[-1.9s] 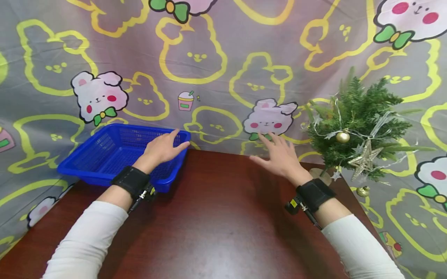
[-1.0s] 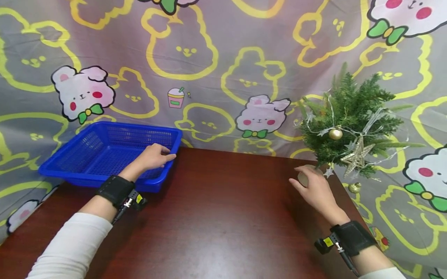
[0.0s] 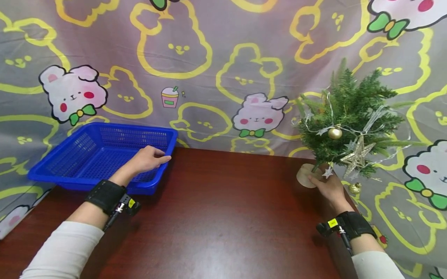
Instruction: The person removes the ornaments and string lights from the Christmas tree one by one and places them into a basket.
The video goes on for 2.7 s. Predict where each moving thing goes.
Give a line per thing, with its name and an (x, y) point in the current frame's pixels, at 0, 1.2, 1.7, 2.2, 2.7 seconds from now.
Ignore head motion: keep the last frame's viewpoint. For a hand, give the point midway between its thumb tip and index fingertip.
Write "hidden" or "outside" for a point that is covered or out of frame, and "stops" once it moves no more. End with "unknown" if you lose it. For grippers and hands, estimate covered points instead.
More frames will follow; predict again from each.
small artificial Christmas tree: (347, 122) (340, 122) (328, 123) (316, 124) (302, 123)
smooth gold ball ornament: (335, 133) (329, 135) (316, 136) (304, 137) (287, 138)
glittery gold ball ornament: (354, 188) (351, 190) (339, 190) (327, 193) (312, 195)
right hand: (315, 177) (309, 175) (300, 177) (289, 179) (278, 181)

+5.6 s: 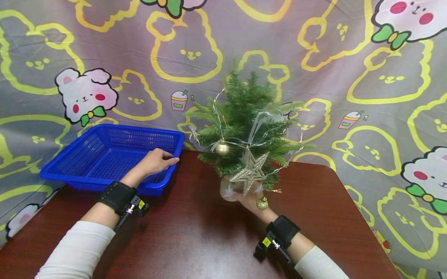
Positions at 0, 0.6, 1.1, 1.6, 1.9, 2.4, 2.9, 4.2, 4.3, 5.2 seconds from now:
left hand: (176, 159) (176, 161) (177, 160) (177, 161) (176, 159) (163, 143) (157, 123) (216, 138) stops

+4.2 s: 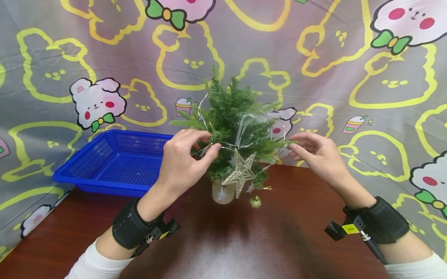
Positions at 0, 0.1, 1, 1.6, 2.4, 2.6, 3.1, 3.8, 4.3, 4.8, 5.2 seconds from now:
smooth gold ball ornament: hidden hidden (214, 154) (212, 150) (211, 150) (212, 151) (207, 151) (171, 147) (158, 148) (145, 152) (142, 156)
left hand: (215, 141) (216, 142) (214, 141) (212, 136) (211, 135) (212, 137) (208, 138) (169, 134) (157, 137) (145, 142) (141, 146)

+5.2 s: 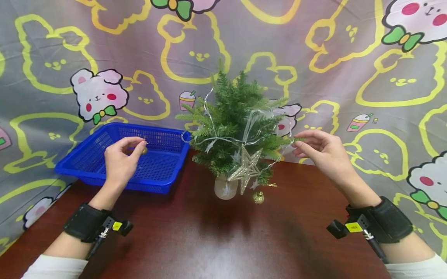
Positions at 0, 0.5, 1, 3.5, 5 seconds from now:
smooth gold ball ornament: (144, 150) (139, 154) (134, 158) hidden hidden
left hand: (144, 141) (139, 145) (135, 150) unknown

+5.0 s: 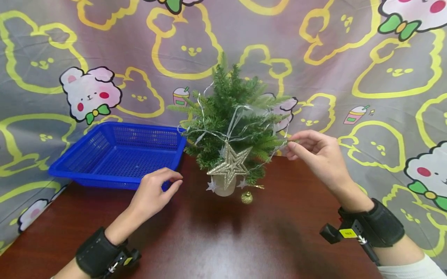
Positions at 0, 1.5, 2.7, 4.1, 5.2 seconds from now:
glittery gold ball ornament: (247, 198) (247, 198) (246, 203) (246, 205) (248, 209)
left hand: (181, 181) (241, 198) (249, 194) stops

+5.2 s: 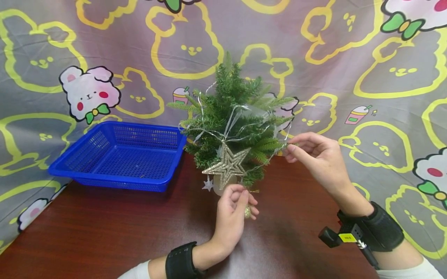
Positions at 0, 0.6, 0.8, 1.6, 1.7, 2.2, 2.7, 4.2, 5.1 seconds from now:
glittery gold ball ornament: (247, 212) (246, 211) (246, 211) (248, 210) (249, 209) (251, 210) (251, 208) hidden (188, 200)
left hand: (248, 192) (248, 192) (248, 191) (248, 192) (248, 192) (250, 191) (250, 190) (242, 196) (190, 181)

